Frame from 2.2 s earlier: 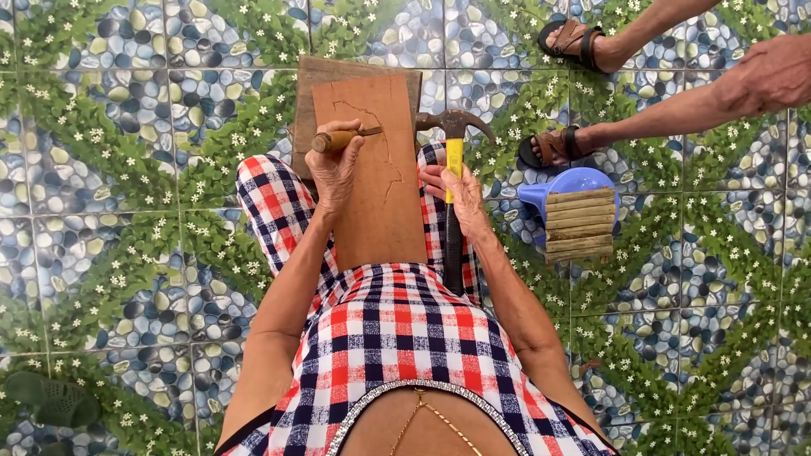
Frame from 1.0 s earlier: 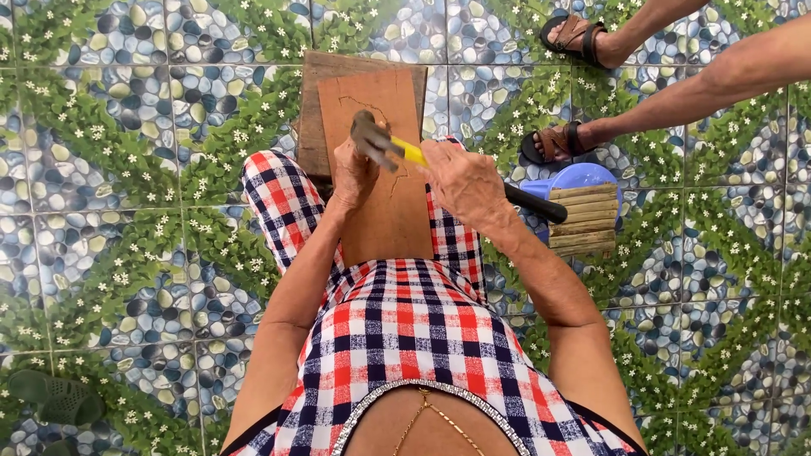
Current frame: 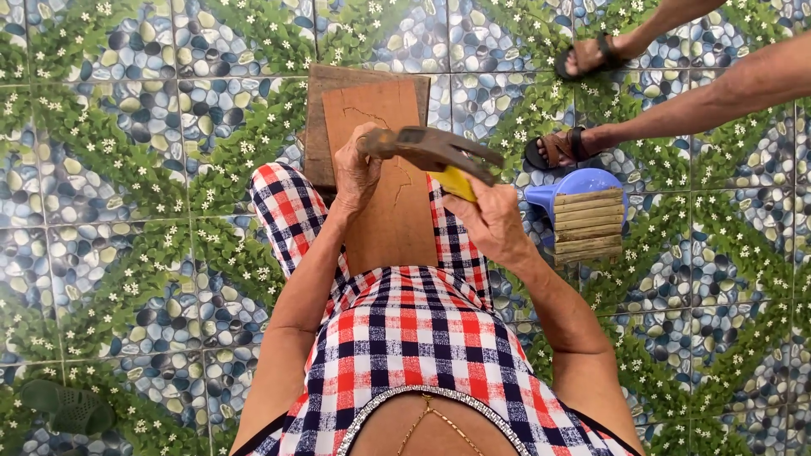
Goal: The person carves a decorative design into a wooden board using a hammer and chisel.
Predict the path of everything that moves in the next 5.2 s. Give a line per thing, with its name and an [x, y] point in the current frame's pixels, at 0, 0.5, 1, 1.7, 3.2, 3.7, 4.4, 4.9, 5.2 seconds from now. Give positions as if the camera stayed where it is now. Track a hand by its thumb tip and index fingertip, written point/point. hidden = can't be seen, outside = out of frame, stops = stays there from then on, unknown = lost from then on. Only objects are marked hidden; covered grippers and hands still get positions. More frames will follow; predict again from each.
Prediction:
claw hammer with yellow and black handle: [459, 185] [476, 179] [430, 175] [463, 164] [545, 411] [551, 342] [479, 169] [452, 162] [452, 159]
left hand: [385, 139]/[382, 136] [381, 137]/[371, 132] [395, 136]/[386, 126] [364, 147]/[356, 139] [369, 140]/[361, 130] [371, 140]/[365, 132] [374, 134]/[365, 126] stops
right hand: [451, 194]/[442, 190] [470, 194]/[467, 190] [433, 178]/[434, 170] [465, 176]/[463, 170] [532, 385]/[529, 384] [547, 347]/[552, 351] [482, 181]/[478, 180] [450, 173]/[453, 168] [451, 172]/[454, 167]

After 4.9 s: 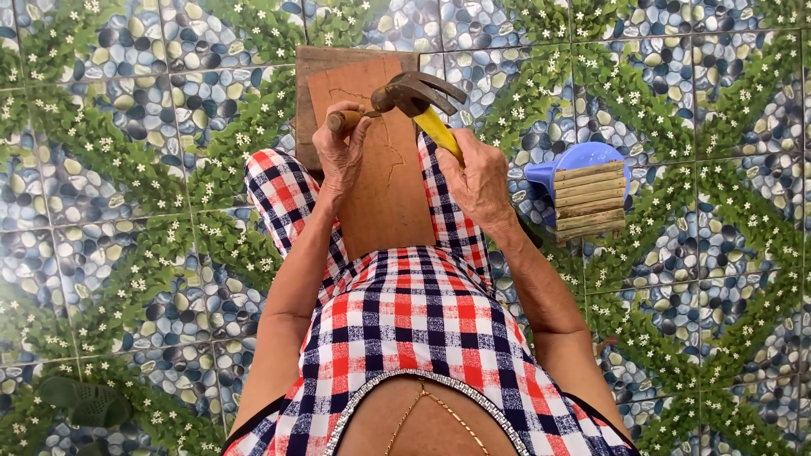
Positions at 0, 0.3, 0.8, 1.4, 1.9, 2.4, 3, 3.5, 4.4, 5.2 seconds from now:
claw hammer with yellow and black handle: [444, 137] [443, 134] [446, 132] [443, 134] [431, 137] [409, 140] [412, 134] [419, 124] [444, 134] [409, 147]
left hand: [366, 115]/[355, 105] [367, 114]/[357, 105] [364, 110]/[352, 100] [369, 114]/[357, 105] [369, 116]/[360, 114] [362, 116]/[360, 123] [370, 119]/[371, 108] [365, 113]/[361, 107] [360, 123]/[348, 117] [388, 117]/[376, 119]
right hand: [441, 148]/[444, 144] [443, 147]/[446, 142] [447, 144]/[449, 139] [443, 147]/[445, 140] [424, 140]/[427, 128] [417, 144]/[418, 128] [414, 139]/[416, 127] [425, 134]/[424, 127] [443, 147]/[442, 134] [410, 157]/[414, 137]

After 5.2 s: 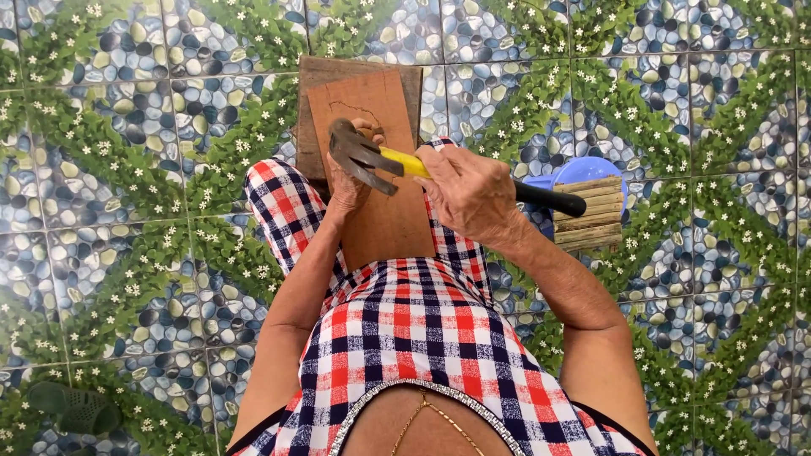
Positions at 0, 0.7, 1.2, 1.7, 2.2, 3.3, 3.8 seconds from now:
claw hammer with yellow and black handle: [411, 165] [449, 159] [450, 159] [436, 162] [409, 172] [426, 169] [428, 169]
wooden-handled chisel: [364, 134] [345, 159] [349, 158] [348, 150] [359, 141] [341, 152] [345, 156]
left hand: [390, 131]/[378, 132] [357, 153]/[347, 145] [363, 152]/[352, 144] [365, 145]/[354, 140] [370, 136]/[365, 139] [358, 140]/[349, 135] [363, 146]/[356, 148]
right hand: [412, 174]/[416, 154] [455, 173]/[453, 158] [456, 170]/[454, 157] [435, 173]/[434, 155] [411, 177]/[413, 163] [424, 179]/[424, 163] [427, 177]/[427, 162]

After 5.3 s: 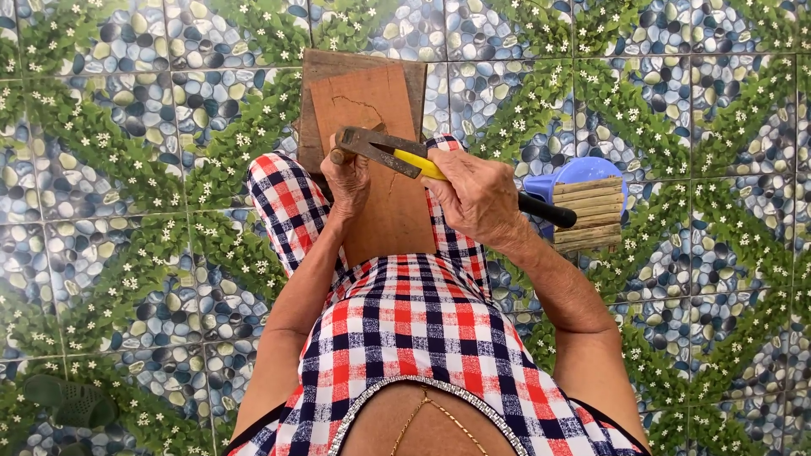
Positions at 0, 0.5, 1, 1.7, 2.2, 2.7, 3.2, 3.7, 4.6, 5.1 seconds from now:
claw hammer with yellow and black handle: [422, 165] [409, 173] [406, 169] [432, 163] [426, 161] [409, 167] [453, 145] [459, 146] [419, 168] [415, 154]
wooden-handled chisel: [346, 151] [361, 139] [361, 133] [344, 148] [349, 143] [358, 125] [338, 150] [340, 144] [359, 126] [350, 136]
left hand: [366, 139]/[358, 145] [365, 140]/[362, 129] [381, 127]/[370, 119] [365, 134]/[354, 126] [366, 138]/[359, 140] [383, 114]/[369, 103] [346, 144]/[336, 138] [350, 138]/[339, 130] [381, 124]/[368, 126] [375, 125]/[374, 134]
right hand: [426, 174]/[425, 159] [417, 183]/[415, 164] [413, 177]/[414, 160] [430, 173]/[430, 157] [424, 171]/[426, 154] [413, 177]/[414, 157] [454, 157]/[450, 148] [458, 162]/[460, 155] [421, 170]/[416, 152] [416, 166]/[416, 151]

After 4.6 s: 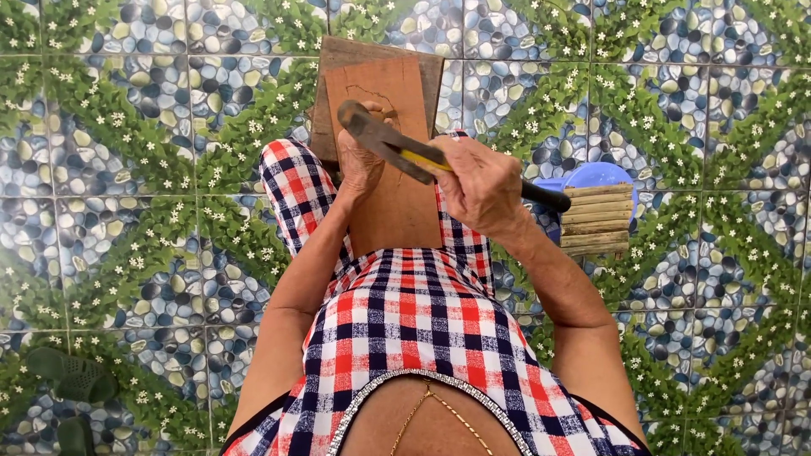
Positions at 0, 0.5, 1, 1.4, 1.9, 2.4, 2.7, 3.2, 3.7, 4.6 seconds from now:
claw hammer with yellow and black handle: [433, 160] [429, 146] [477, 141] [475, 147] [477, 148] [475, 148] [470, 149] [430, 146] [442, 146] [467, 153]
wooden-handled chisel: [375, 117] [365, 126] [355, 135] [365, 137] [369, 135] [369, 135] [378, 125] [369, 122] [360, 119] [374, 148]
left hand: [396, 115]/[384, 117] [391, 117]/[390, 125] [364, 128]/[349, 127] [378, 133]/[365, 124] [382, 133]/[370, 125] [383, 132]/[371, 124] [392, 124]/[384, 113] [382, 120]/[389, 107] [387, 118]/[373, 123] [387, 145]/[377, 135]
right hand: [435, 162]/[431, 144] [430, 158]/[431, 143] [477, 155]/[477, 147] [475, 159]/[476, 155] [478, 159]/[477, 156] [474, 161]/[475, 157] [470, 161]/[470, 155] [428, 153]/[433, 138] [440, 151]/[442, 141] [467, 166]/[466, 154]

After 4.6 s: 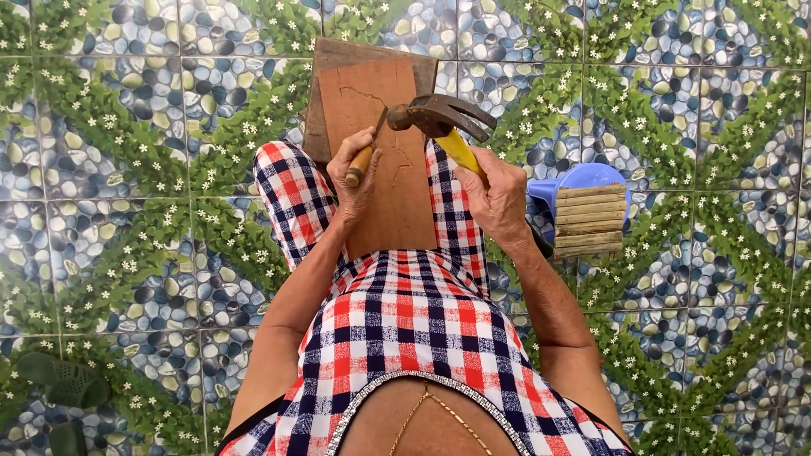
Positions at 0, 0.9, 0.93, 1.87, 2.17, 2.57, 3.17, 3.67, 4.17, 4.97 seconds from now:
claw hammer with yellow and black handle: [460, 153] [440, 176] [437, 175] [461, 151] [477, 152] [469, 157] [472, 158] [469, 158] [465, 158] [442, 154]
wooden-handled chisel: [367, 148] hidden hidden [355, 145] [350, 131] [361, 146] [364, 127] [360, 138] [364, 136] [337, 139]
left hand: [381, 146]/[370, 136] [389, 132]/[383, 125] [391, 129]/[383, 120] [364, 139]/[352, 141] [362, 126]/[349, 122] [377, 142]/[365, 135] [378, 122]/[367, 117] [373, 132]/[362, 126] [379, 132]/[369, 123] [379, 122]/[365, 118]
right hand: [460, 166]/[459, 155] [448, 180]/[448, 167] [443, 182]/[443, 166] [460, 164]/[460, 150] [475, 165]/[476, 155] [470, 169]/[470, 158] [473, 172]/[472, 161] [470, 171]/[470, 162] [466, 171]/[466, 160] [438, 170]/[439, 151]

